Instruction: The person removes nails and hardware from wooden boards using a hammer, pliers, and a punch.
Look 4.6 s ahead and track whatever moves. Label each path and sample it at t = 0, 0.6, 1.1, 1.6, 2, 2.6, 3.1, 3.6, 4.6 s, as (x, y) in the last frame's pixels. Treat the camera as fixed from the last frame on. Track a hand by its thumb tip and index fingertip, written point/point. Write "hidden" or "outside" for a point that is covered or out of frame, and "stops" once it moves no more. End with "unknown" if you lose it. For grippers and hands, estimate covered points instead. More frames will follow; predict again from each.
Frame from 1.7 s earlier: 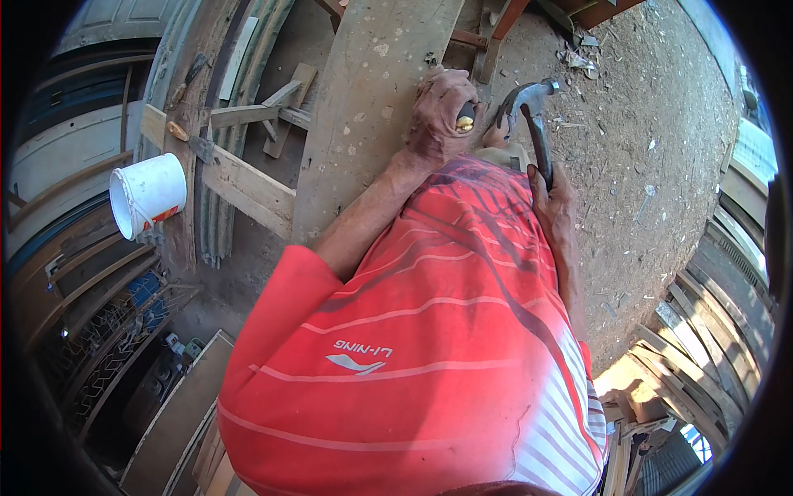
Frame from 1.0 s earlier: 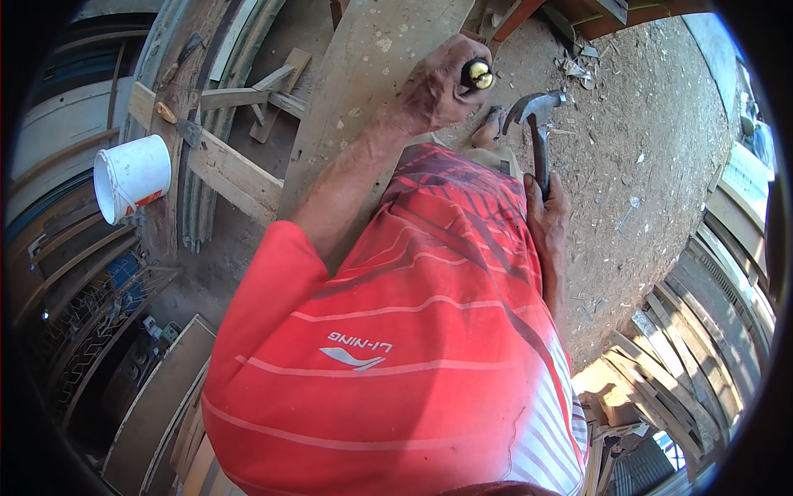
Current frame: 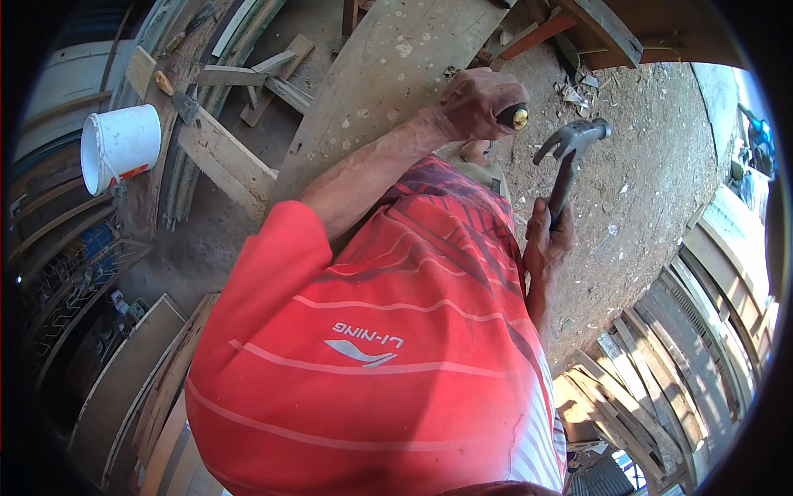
claw hammer with black handle: (564, 181) (607, 218) (637, 217) (626, 188) (648, 190) (621, 187) (597, 163) (573, 169) (556, 167)
black and yellow screwdriver (punch): (509, 115) (522, 111) (528, 87) (536, 80) (531, 74) (537, 75) (535, 76) (493, 77) (398, 35)
left hand: (521, 124)/(520, 108) (528, 119)/(530, 99) (543, 94)/(533, 75) (544, 90)/(529, 68) (541, 87)/(527, 60) (540, 87)/(531, 63) (535, 85)/(530, 64) (529, 98)/(527, 85) (431, 48)/(400, 32)
right hand: (537, 200)/(540, 208) (587, 214)/(568, 213) (625, 207)/(598, 195) (612, 169)/(587, 170) (671, 179)/(636, 173) (621, 169)/(595, 173) (589, 155)/(573, 166) (573, 160)/(562, 178) (553, 164)/(542, 184)

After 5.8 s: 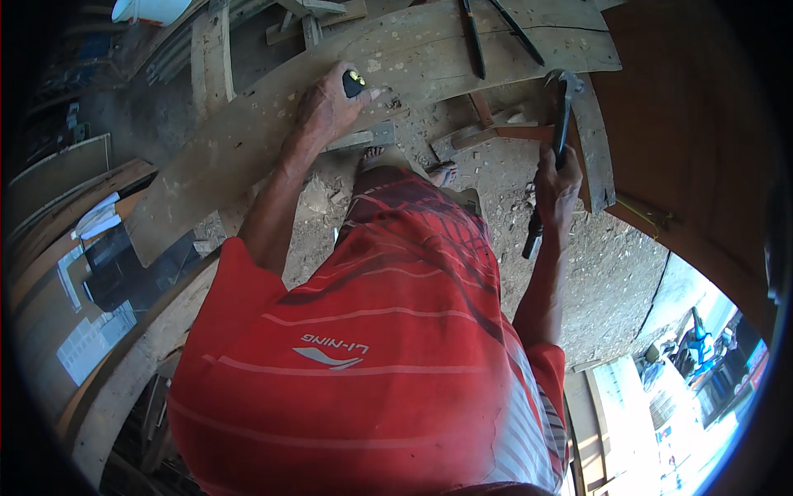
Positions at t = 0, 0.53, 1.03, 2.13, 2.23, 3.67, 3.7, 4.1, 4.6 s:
claw hammer with black handle: (556, 155) (563, 73) stops
black and yellow screwdriver (punch): (353, 84) (317, 180) (415, 125) (395, 120) (365, 113) (336, 124) (336, 122) (356, 123) (387, 133)
long-handled metal pincer pliers: (493, 27) (493, 27) (459, 21) (400, 173) (360, 176) (295, 164) (294, 155) (363, 84) (339, 143)
left hand: (376, 95)/(353, 82) (341, 176)/(322, 177) (431, 134)/(409, 116) (424, 117)/(411, 109) (391, 103)/(380, 97) (351, 118)/(330, 105) (352, 120)/(332, 107) (370, 122)/(350, 102) (406, 128)/(387, 100)
right hand: (547, 143)/(546, 154) (501, 37)/(521, 13) (463, 42)/(485, 23) (470, 132)/(463, 113) (448, 92)/(446, 78) (333, 4)/(352, 49) outside/(353, 41) outside/(423, 1) (464, 14)/(414, 13)

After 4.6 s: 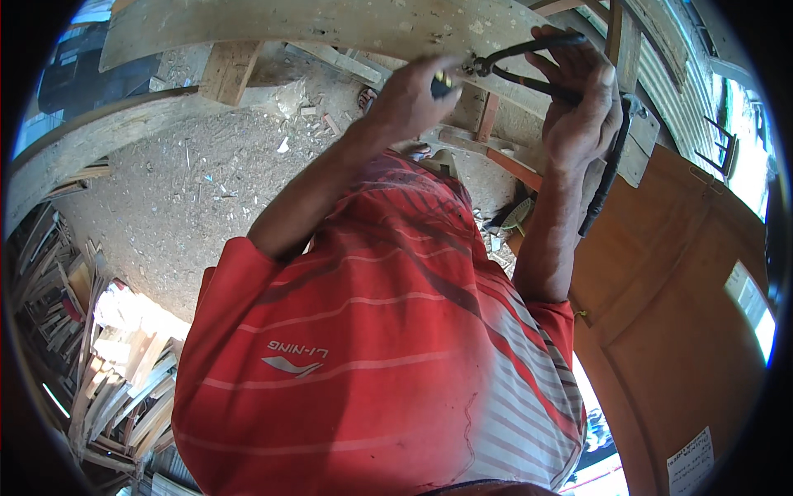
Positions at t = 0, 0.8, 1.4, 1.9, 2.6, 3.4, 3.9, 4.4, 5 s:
claw hammer with black handle: (613, 161) (613, 161) (613, 161) (613, 161) (613, 161) (613, 161) (613, 161) (613, 161) (619, 177)
black and yellow screwdriver (punch): (440, 86) (454, 49) (449, 50) (428, 42) (420, 50) (416, 46) (416, 46) (428, 68) (427, 73)
long-handled metal pincer pliers: (527, 66) (493, 61) (497, 78) (496, 61) (498, 68) (509, 74) (584, 108) (584, 119) (585, 106)
left hand: (459, 94)/(464, 61) (475, 55)/(473, 36) (468, 67)/(470, 36) (438, 57)/(438, 25) (435, 65)/(427, 29) (435, 69)/(429, 32) (433, 61)/(429, 24) (432, 78)/(443, 34) (438, 78)/(443, 39)
right hand: (619, 73)/(574, 32) (556, 55)/(517, 13) (566, 59)/(501, 55) (579, 27)/(517, 35) (513, 39)/(486, 56) (550, 44)/(500, 52) (659, 141)/(632, 121) (643, 163)/(613, 139) (603, 138)/(611, 145)

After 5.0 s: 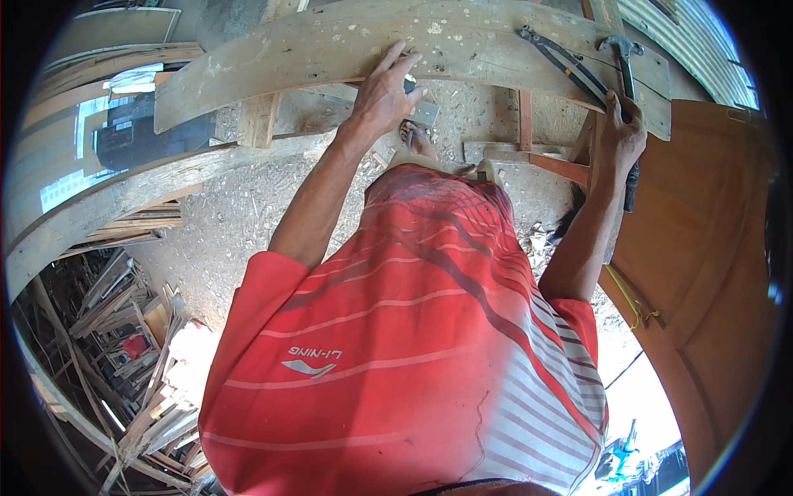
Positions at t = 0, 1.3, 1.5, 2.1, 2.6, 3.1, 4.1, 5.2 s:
claw hammer with black handle: (631, 124) (615, 221) (592, 214) (569, 184) (533, 119) (406, 45) (488, 103) (515, 166)
black and yellow screwdriver (punch): (409, 84) (427, 26) (436, 29) (440, 35) (454, 35) (455, 46) (457, 55) (437, 41)
left hand: (421, 86)/(412, 51) outside outside/(440, 3) (449, 3)/(462, 30) (475, 60)/(468, 51) (467, 73)/(464, 61) (464, 82)/(466, 64) (459, 49)/(453, 49)
right hand: (607, 93)/(624, 101) (632, 210)/(626, 208) (608, 207)/(600, 208) (577, 186)/(568, 188) (556, 138)/(560, 139) (495, 94)/(508, 101) (497, 129)/(511, 141) (507, 171)/(513, 185)

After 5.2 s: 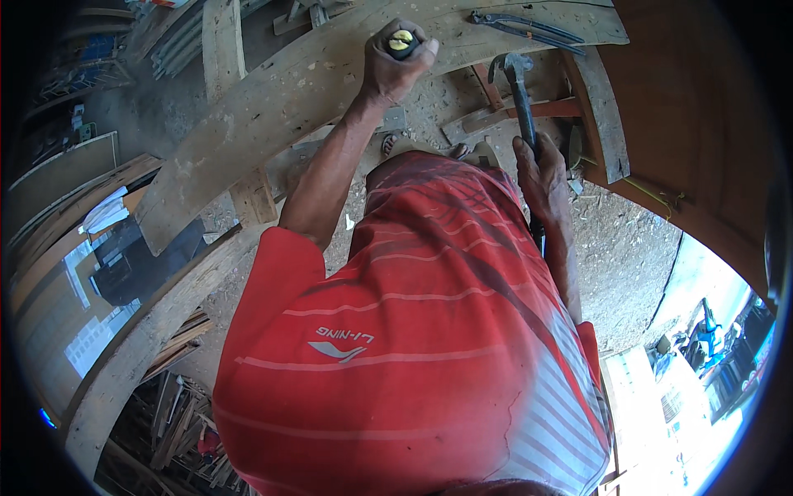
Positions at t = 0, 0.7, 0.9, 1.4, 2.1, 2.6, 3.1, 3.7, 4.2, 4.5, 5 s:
claw hammer with black handle: (527, 130) (510, 101) (509, 95) (498, 76) (482, 77) (481, 79) (480, 79) (584, 149) (621, 218) (624, 221) (590, 160)
black and yellow screwdriver (punch): (400, 45) (376, 38) (403, 29) (394, 24) (429, 51) (417, 46) (421, 46) (408, 52) (408, 52) (408, 52) (401, 41)
long-handled metal pincer pliers: (527, 29) (527, 29) (527, 29) (527, 29) (527, 29) (527, 29) (527, 29) (555, 49) (593, 99) (595, 103) (599, 103)
left hand: (425, 44)/(419, 46) (394, 23)/(396, 34) (434, 28)/(424, 37) (425, 19)/(418, 23) (456, 47)/(435, 40) (459, 55)/(438, 43) (463, 59)/(443, 50) (533, 80)/(540, 45) (571, 106)/(579, 82) (583, 118)/(589, 86) (428, 22)/(411, 1)
right hand: (519, 138)/(526, 147) (495, 112)/(508, 113) (493, 106)/(506, 109) (486, 99)/(503, 95) (488, 103)/(507, 103) (494, 105)/(511, 105) (505, 113)/(519, 113) (572, 148)/(572, 161) (614, 212)/(604, 224) (619, 213)/(612, 226) (578, 161)/(576, 168)

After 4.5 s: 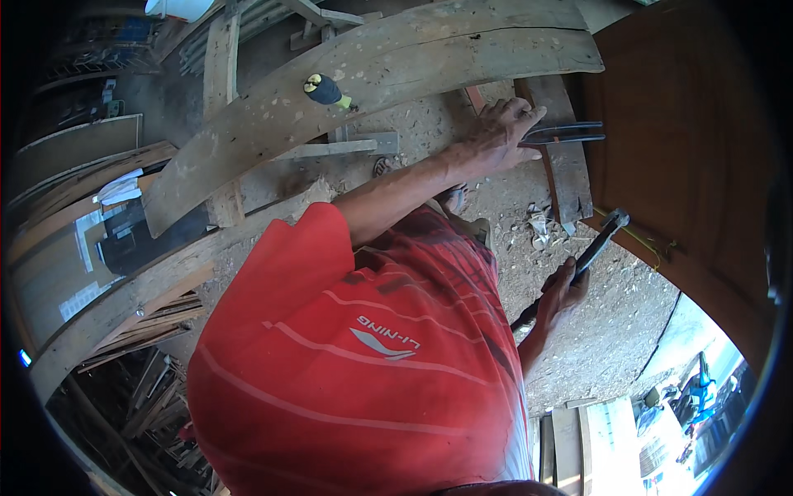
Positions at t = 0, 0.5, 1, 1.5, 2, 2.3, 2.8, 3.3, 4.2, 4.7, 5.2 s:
claw hammer with black handle: (580, 267) (533, 196) (443, 172) (443, 179) (447, 188) (429, 181) (425, 187) (392, 221) (446, 222) (439, 212) (440, 153)
black and yellow screwdriver (punch): (327, 92) (333, 80) (317, 82) (317, 100) (325, 119) (357, 122) (372, 112) (372, 111) (318, 124) (295, 84) (324, 95)
left hand: (533, 151)/(540, 114) (354, 61)/(343, 42) (307, 56)/(309, 56) (341, 109)/(334, 93) (344, 126)/(334, 110) (370, 126)/(360, 111) (379, 123)/(370, 107) (381, 123)/(367, 104) (329, 133)/(324, 113) (290, 79)/(295, 75) (340, 100)/(325, 85)
right hand: (573, 257)/(565, 270) (515, 197)/(519, 204) (428, 169)/(438, 182) (430, 176)/(436, 190) (434, 187)/(442, 199) (408, 196)/(423, 198) (373, 211)/(393, 214) (349, 223)/(371, 219) (427, 218)/(435, 235) (424, 211)/(436, 227) (428, 149)/(445, 149)

